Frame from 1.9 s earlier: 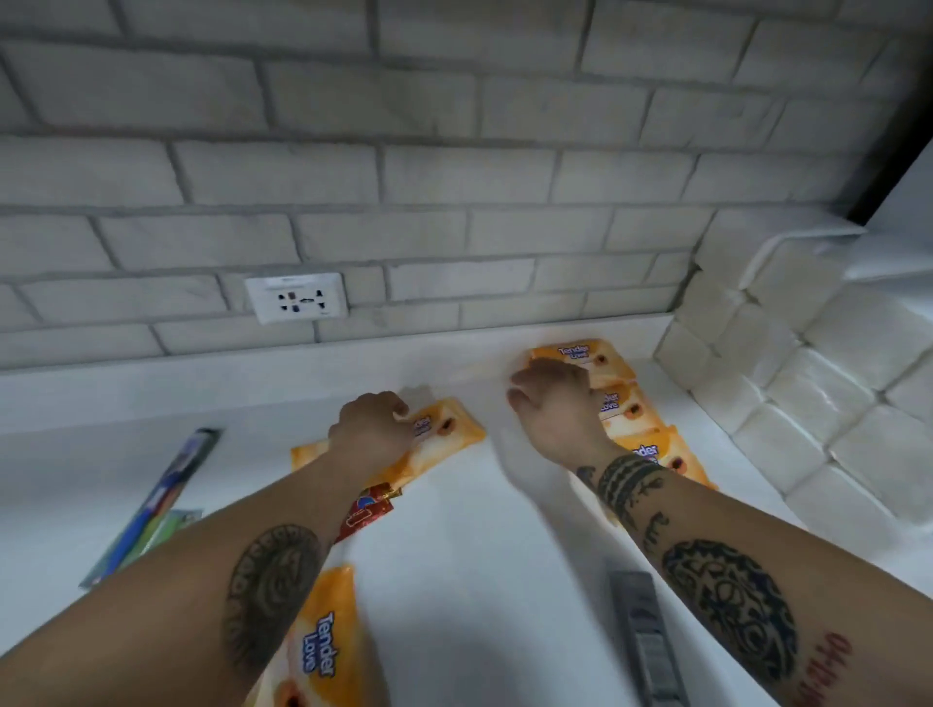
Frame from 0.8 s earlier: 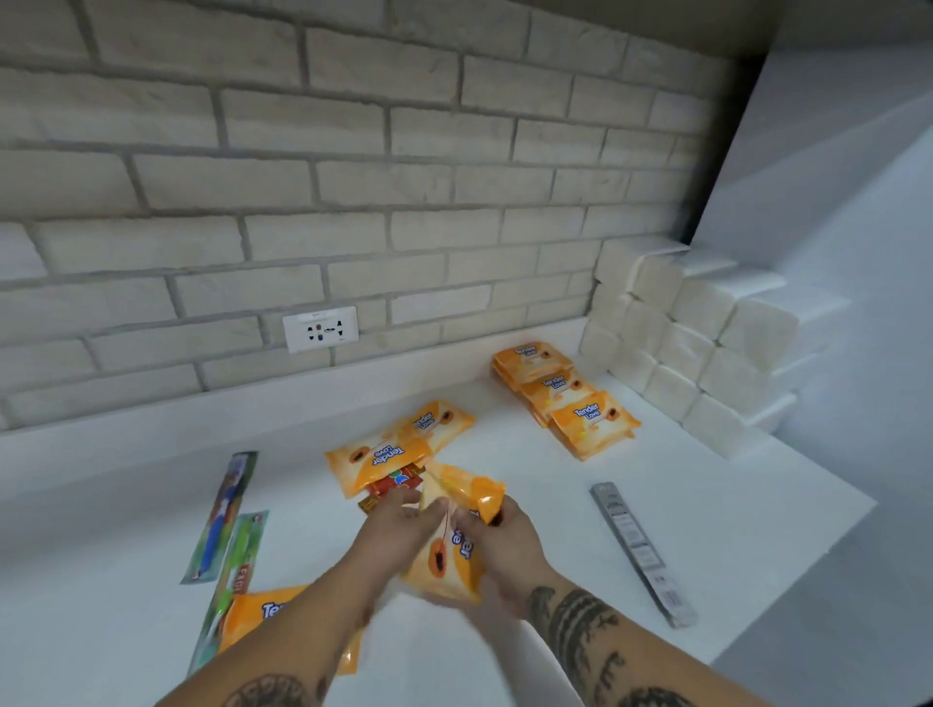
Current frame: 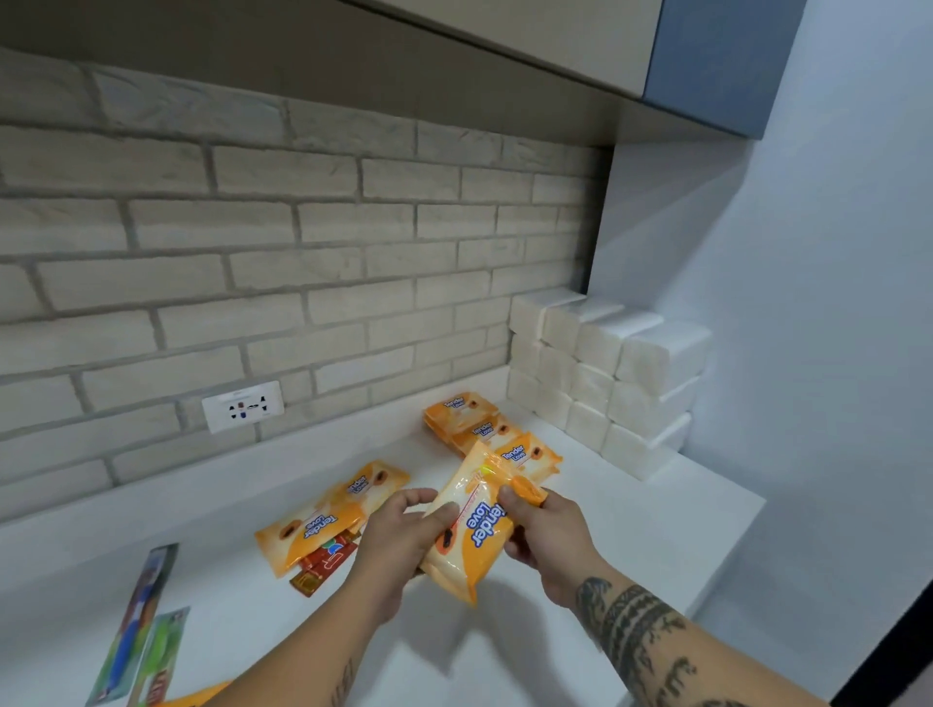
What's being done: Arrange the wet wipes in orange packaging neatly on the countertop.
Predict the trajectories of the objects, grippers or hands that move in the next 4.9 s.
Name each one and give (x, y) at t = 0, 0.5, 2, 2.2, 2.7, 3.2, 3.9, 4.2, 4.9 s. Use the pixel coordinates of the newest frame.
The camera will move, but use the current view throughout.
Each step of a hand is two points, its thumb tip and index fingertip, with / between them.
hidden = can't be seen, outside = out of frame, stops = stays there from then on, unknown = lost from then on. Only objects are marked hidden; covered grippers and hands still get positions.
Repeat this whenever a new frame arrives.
orange Tender Love wet wipes pack: (475, 522) (517, 509) (500, 438) (489, 435) stops
orange Tender Love wet wipes pack: (197, 698) (197, 698) (197, 698) (197, 698) (197, 698) (197, 698) (197, 698) (197, 698) outside
left hand: (458, 505)/(442, 498) (496, 492)/(481, 482) (488, 432)/(472, 423) (480, 426)/(461, 425) (477, 425)/(477, 417) (491, 432)/(490, 421) (376, 488)/(379, 474) (282, 591)/(286, 572) outside/(248, 650)
right hand: (500, 493)/(497, 503) (550, 479)/(540, 491) (514, 413)/(523, 401) (498, 415)/(502, 404) (496, 417)/(491, 414) (498, 421)/(490, 418) (441, 459)/(428, 454) (360, 545)/(347, 534) (297, 685)/(297, 676)

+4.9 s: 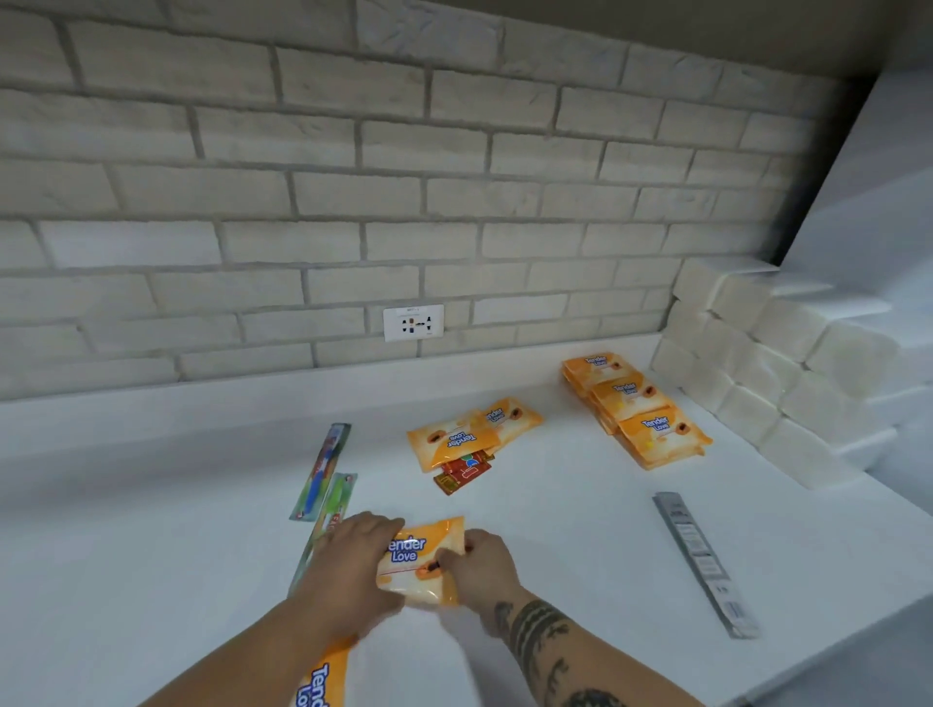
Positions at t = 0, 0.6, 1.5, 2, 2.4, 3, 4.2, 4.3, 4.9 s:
orange Tender Love wet wipes pack: (414, 560) (529, 493) (679, 441) (698, 428) (680, 423) (667, 426) stops
orange Tender Love wet wipes pack: (318, 682) hidden hidden hidden hidden hidden hidden hidden outside
left hand: (406, 599)/(404, 518) (508, 452)/(495, 469) (639, 398)/(646, 422) (665, 415)/(673, 422) (660, 423)/(635, 405) (663, 424)/(633, 410) (566, 423)/(554, 414) (529, 442)/(524, 435) (326, 651)/(270, 632)
right hand: (441, 557)/(440, 551) (570, 480)/(564, 495) (730, 416)/(707, 448) (744, 404)/(730, 432) (709, 409)/(716, 399) (685, 417)/(685, 414) (635, 419)/(627, 402) (599, 435)/(589, 416) (364, 617)/(377, 585)

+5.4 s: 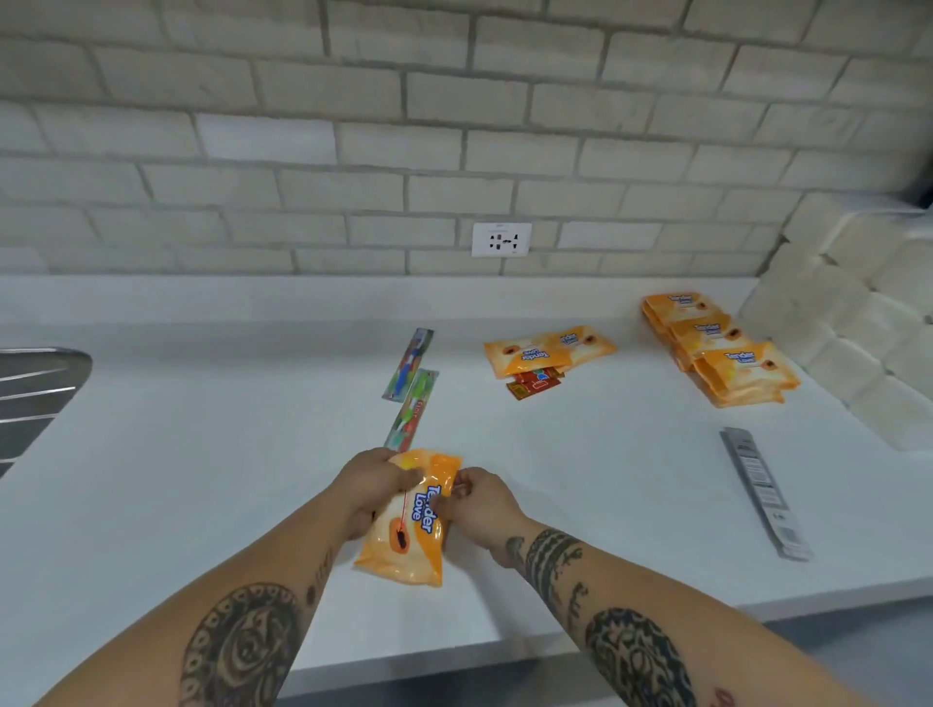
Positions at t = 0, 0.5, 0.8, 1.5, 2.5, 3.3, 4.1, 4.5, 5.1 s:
orange Tender Love wet wipes pack: (411, 519) (542, 398) (642, 364) (727, 307) (696, 294) (681, 300) stops
orange Tender Love wet wipes pack: (580, 344) (580, 344) (580, 344) (580, 344) (580, 344) (580, 344) (580, 344) (569, 350) (549, 389)
orange Tender Love wet wipes pack: (526, 354) (526, 354) (526, 354) (526, 354) (526, 354) (526, 354) (526, 354) (509, 376) (459, 392)
left hand: (418, 481)/(411, 473) (516, 377)/(508, 378) (603, 354)/(604, 353) (689, 290)/(685, 302) (683, 301)/(660, 275) (675, 305)/(655, 293) (572, 359)/(553, 352) (552, 385)/(536, 367) (509, 393)/(497, 375)
right hand: (431, 500)/(439, 498) (564, 418)/(574, 416) (690, 366)/(685, 368) (766, 307)/(747, 315) (717, 293)/(727, 284) (707, 292)/(701, 291) (624, 324)/(620, 316) (570, 369)/(571, 343) (555, 409)/(558, 370)

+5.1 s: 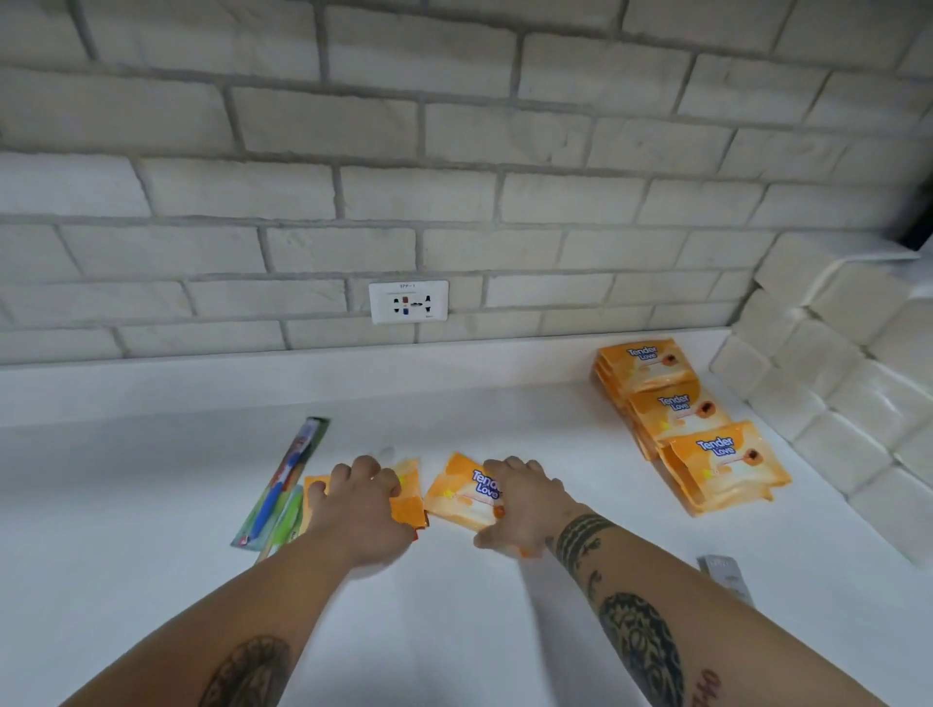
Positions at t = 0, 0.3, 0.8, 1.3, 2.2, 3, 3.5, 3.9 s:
orange Tender Love wet wipes pack: (478, 496) (493, 489) (554, 464) (635, 470) (684, 409) (662, 409) (667, 408) (670, 406)
left hand: (412, 529)/(401, 494) (466, 467)/(442, 450) (539, 458)/(535, 447) (621, 437)/(622, 436) (680, 397)/(672, 398) (666, 391)/(633, 375) (690, 404)/(666, 385) (651, 388)/(641, 383)
right hand: (478, 543)/(487, 475) (496, 545)/(508, 453) (607, 470)/(620, 447) (716, 474)/(696, 479) (740, 388)/(753, 382) (714, 390)/(706, 376) (703, 392)/(698, 389) (723, 387)/(709, 386)

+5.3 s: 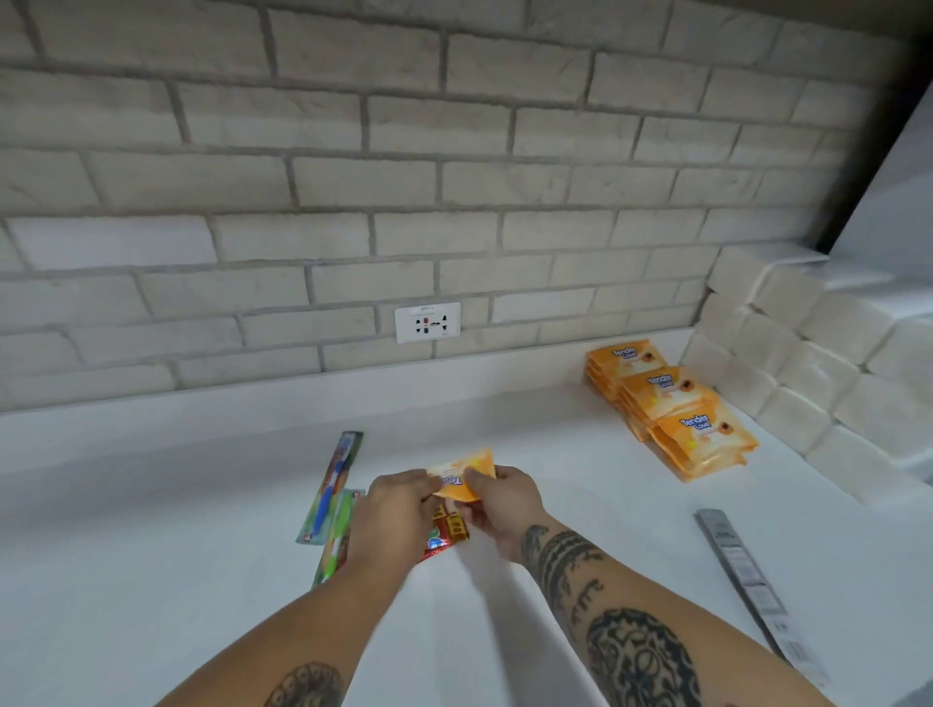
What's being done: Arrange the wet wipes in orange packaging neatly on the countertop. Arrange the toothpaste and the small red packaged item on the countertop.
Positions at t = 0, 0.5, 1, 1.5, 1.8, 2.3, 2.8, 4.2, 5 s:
orange Tender Love wet wipes pack: (452, 480) (499, 463) (565, 449) (669, 498) (704, 431) (695, 422) (694, 431) (704, 424) (704, 424)
small red and gold sachet: hidden hidden hidden hidden hidden hidden hidden (436, 528) (409, 546)
left hand: (429, 491)/(439, 475) (492, 436)/(477, 430) (548, 416)/(551, 459) (657, 453)/(654, 459) (684, 406)/(688, 408) (710, 425)/(666, 390) (707, 424)/(674, 409) (615, 428)/(596, 409) (382, 561)/(376, 532)
right hand: (468, 477)/(466, 481) (533, 434)/(526, 433) (591, 438)/(580, 436) (679, 460)/(680, 454) (754, 420)/(761, 423) (734, 405)/(740, 391) (726, 413)/(715, 417) (691, 404)/(688, 388) (417, 556)/(418, 519)

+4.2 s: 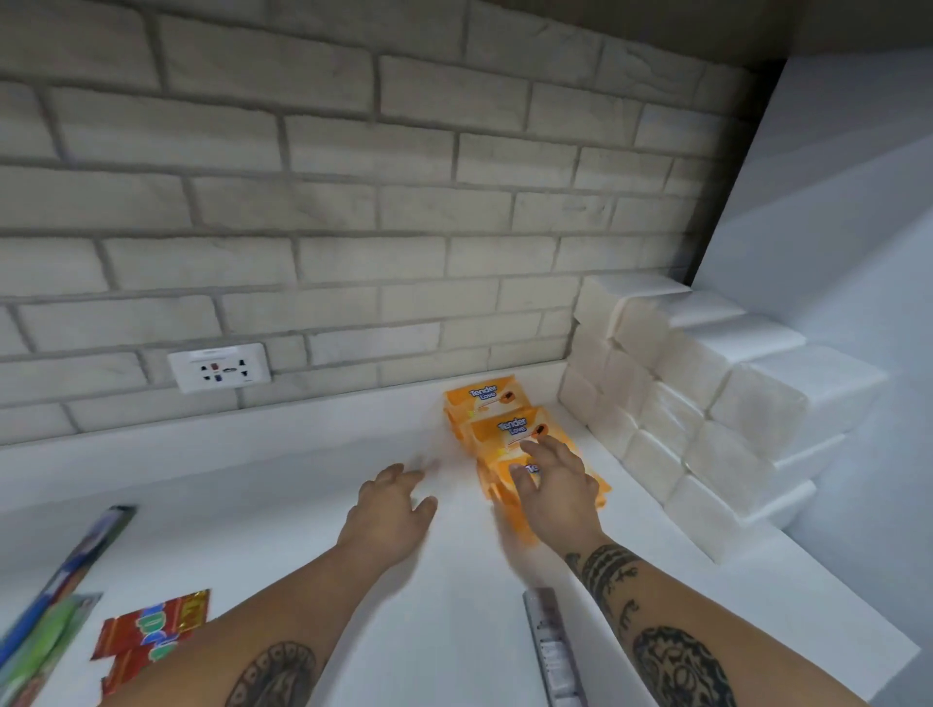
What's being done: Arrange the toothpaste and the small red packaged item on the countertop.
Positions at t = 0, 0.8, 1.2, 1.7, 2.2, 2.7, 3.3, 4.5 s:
small red and gold sachet: (152, 622) (152, 622) (152, 622) (152, 622) (192, 648) (216, 629) outside outside
small red and gold sachet: (143, 663) (110, 689) (116, 691) (238, 640) (273, 632) (268, 637) hidden hidden
packaged toothbrush with grey backing: (555, 656) (555, 656) (555, 656) (555, 656) (555, 656) (555, 656) (555, 656) (387, 568)
left hand: (430, 495)/(420, 469) outside/(82, 664) (119, 628)/(120, 658) (233, 653)/(253, 633) (184, 657)/(212, 616) (235, 600)/(232, 615) (300, 637)/(313, 647) (340, 587)/(366, 570)
right hand: (517, 464)/(521, 443) (129, 697)/(159, 635) (184, 666)/(168, 653) (322, 631)/(324, 580) (302, 603)/(305, 614) (296, 615)/(305, 628) (422, 649)/(432, 639) (352, 615)/(363, 575)

